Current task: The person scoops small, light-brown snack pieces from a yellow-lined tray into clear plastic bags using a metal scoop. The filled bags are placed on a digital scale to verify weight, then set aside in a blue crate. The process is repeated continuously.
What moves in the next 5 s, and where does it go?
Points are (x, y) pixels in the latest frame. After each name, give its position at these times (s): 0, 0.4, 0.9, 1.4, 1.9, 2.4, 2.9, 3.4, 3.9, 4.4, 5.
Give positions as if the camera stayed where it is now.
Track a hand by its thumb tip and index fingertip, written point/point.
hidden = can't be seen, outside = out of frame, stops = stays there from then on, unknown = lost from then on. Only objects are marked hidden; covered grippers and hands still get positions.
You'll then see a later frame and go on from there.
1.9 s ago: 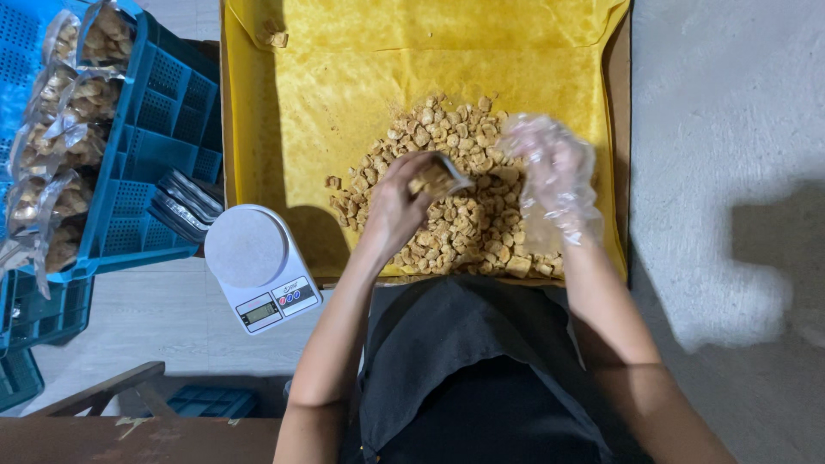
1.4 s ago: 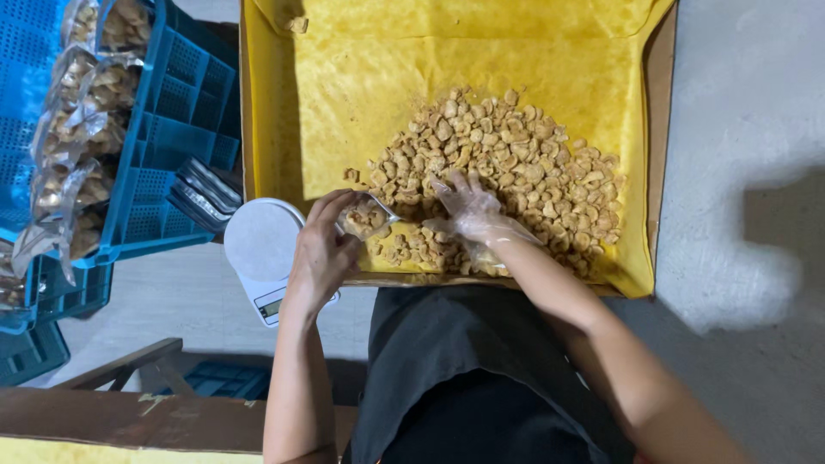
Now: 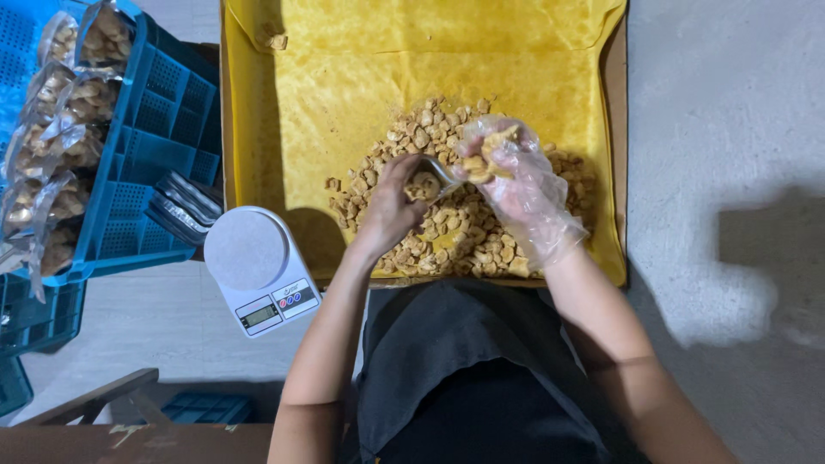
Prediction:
clear plastic pouch with foil back: (428, 183) (451, 174) (417, 195) (379, 202) (399, 190) (436, 173) (432, 185) (388, 201) (413, 197) (440, 182) (418, 201)
left hand: (422, 206)/(417, 158) (446, 195)/(441, 150) (412, 198)/(418, 167) (365, 219)/(365, 180) (383, 217)/(388, 169) (434, 196)/(434, 152) (413, 200)/(426, 166) (374, 224)/(377, 181) (392, 220)/(401, 171) (431, 202)/(440, 159) (407, 204)/(410, 174)
right hand: (491, 154)/(488, 135) (492, 160)/(460, 129) (545, 150)/(529, 133) (473, 228)/(461, 207) (479, 217)/(469, 201) (455, 173)/(461, 114) (541, 137)/(546, 128) (478, 175)/(499, 145) (494, 198)/(493, 185) (455, 180)/(449, 150) (563, 130)/(565, 120)

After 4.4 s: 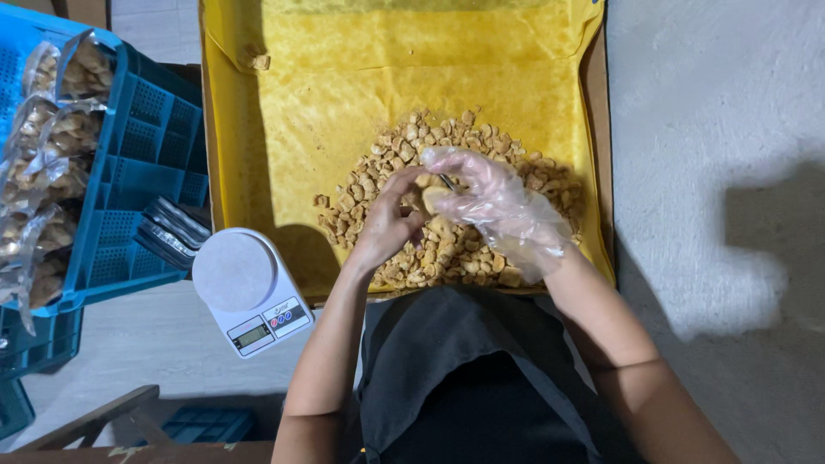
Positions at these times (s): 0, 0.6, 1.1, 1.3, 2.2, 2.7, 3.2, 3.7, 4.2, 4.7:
clear plastic pouch with foil back: (431, 196) (409, 217) (397, 218) (396, 216) (431, 203) (408, 217) (293, 264) (170, 308) (165, 325) (165, 325)
left hand: (422, 216)/(429, 173) (397, 221)/(400, 190) (386, 235)/(387, 196) (384, 239)/(385, 196) (423, 213)/(427, 178) (392, 237)/(396, 200) (269, 299)/(266, 249) (135, 335)/(119, 298) (90, 391)/(112, 377) (324, 311)/(320, 325)
right hand: (441, 200)/(435, 169) (554, 136)/(556, 126) (484, 165)/(486, 154) (482, 162)/(483, 153) (434, 186)/(412, 172) (491, 196)/(480, 185) (470, 200)/(460, 189) (445, 202)/(436, 190) (425, 204)/(418, 191) (380, 210)/(379, 205)

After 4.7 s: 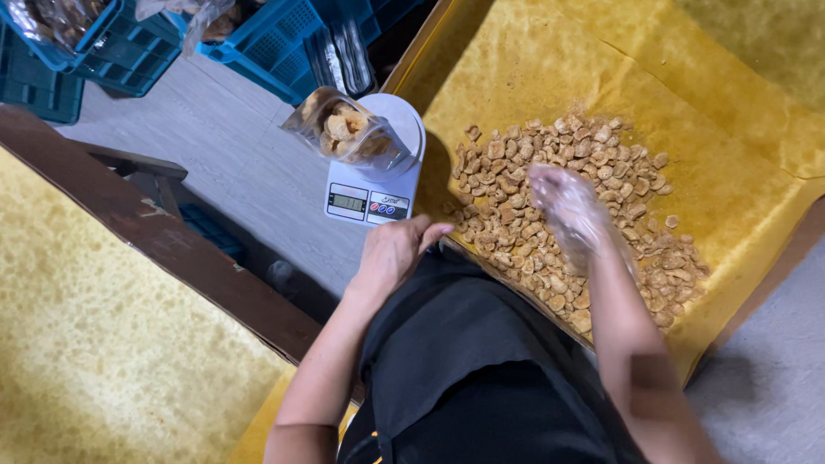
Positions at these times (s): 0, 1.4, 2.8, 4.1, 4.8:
clear plastic pouch with foil back: (351, 133) (351, 133) (646, 72) (591, 121) (593, 96)
left hand: (443, 231)/(421, 238) (343, 211)/(309, 158) (665, 55)/(644, 14) (580, 78)/(609, 73) (618, 39)/(593, 43)
right hand: (536, 183)/(532, 178) (458, 129)/(463, 114) (646, 159)/(619, 128) (641, 177)/(609, 145) (610, 171)/(583, 148)

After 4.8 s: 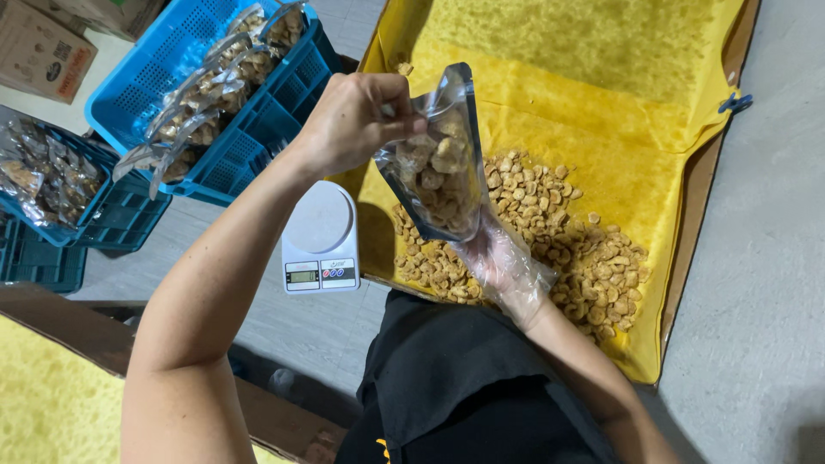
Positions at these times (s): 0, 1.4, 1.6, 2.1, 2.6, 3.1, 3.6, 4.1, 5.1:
clear plastic pouch with foil back: (437, 157) (377, 173) (378, 176) (375, 177) (383, 178) (441, 240) (473, 280) (470, 277) (415, 204)
left hand: (419, 119)/(408, 125) (357, 182)/(370, 161) (360, 190)/(372, 165) (361, 185)/(370, 164) (381, 185)/(376, 175) (432, 191)/(423, 197) (459, 232)/(454, 234) (483, 210)/(477, 204) (379, 156)/(387, 167)
right hand: (486, 206)/(462, 195) (452, 190)/(451, 185) (449, 184)/(452, 185) (400, 165)/(403, 158) (426, 172)/(422, 165) (486, 194)/(453, 164) (535, 238)/(500, 202) (542, 226)/(518, 191) (537, 184)/(515, 155)

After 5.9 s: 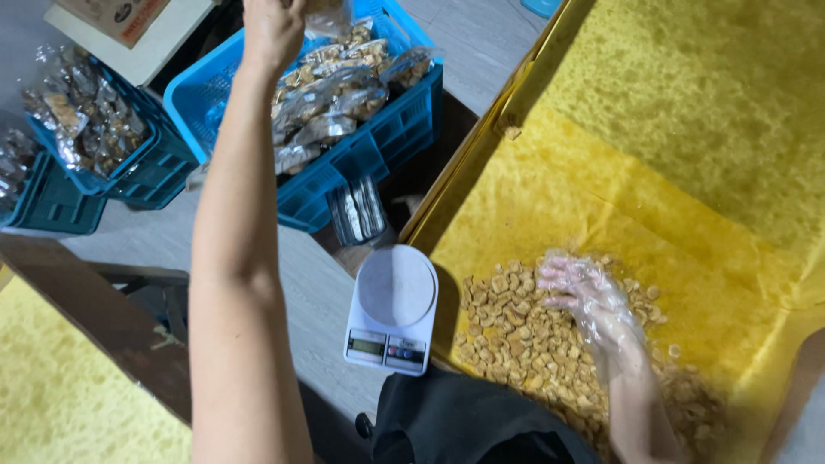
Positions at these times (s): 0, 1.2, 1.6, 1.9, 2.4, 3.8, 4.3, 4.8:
clear plastic pouch with foil back: (327, 18) (349, 35) (349, 35) hidden hidden hidden hidden hidden
clear plastic pouch with foil back: hidden hidden (341, 213) (321, 188) (571, 285) (634, 332) (616, 339) (597, 327)
left hand: outside (336, 219)/(327, 214) (334, 208)/(329, 211) (317, 200)/(317, 210) (591, 346)/(584, 344) (569, 313)/(563, 258) (539, 279)/(530, 274) (552, 289)/(544, 278)
right hand: (571, 277)/(551, 257) (561, 272)/(552, 267) (594, 313)/(587, 306) (741, 363)/(726, 345) (586, 341)/(583, 342) (628, 354)/(618, 329) (699, 436)/(694, 395) (627, 387)/(620, 382)

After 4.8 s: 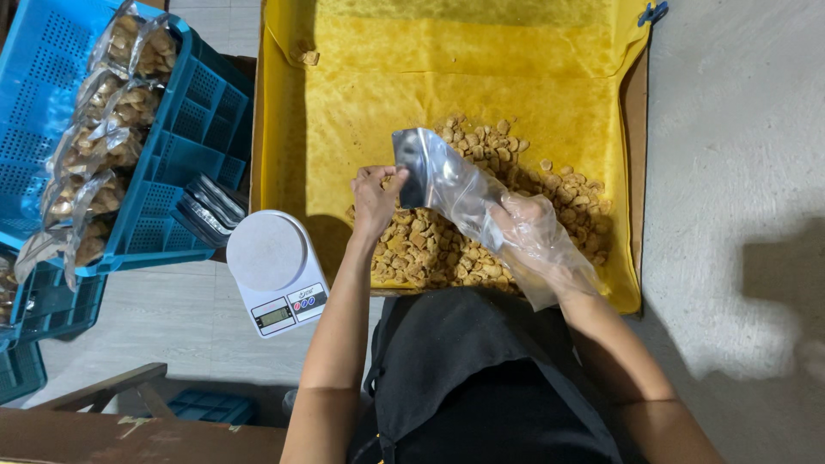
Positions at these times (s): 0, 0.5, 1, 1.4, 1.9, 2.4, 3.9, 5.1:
clear plastic pouch with foil back: (451, 183) (442, 178) (475, 186) (470, 190) (408, 173) (398, 189) (523, 200) (436, 201)
left hand: (406, 177)/(399, 173) (393, 172)/(389, 160) (386, 167)/(397, 180) (454, 214)/(458, 203) (373, 184)/(404, 144) (365, 201)/(394, 165) (510, 223)/(513, 172) (419, 219)/(420, 179)
right hand: (490, 214)/(485, 215) (477, 225)/(476, 216) (557, 197)/(552, 180) (459, 208)/(448, 188) (564, 233)/(597, 221) (464, 253)/(475, 215) (576, 200)/(585, 166) (561, 170)/(597, 154)

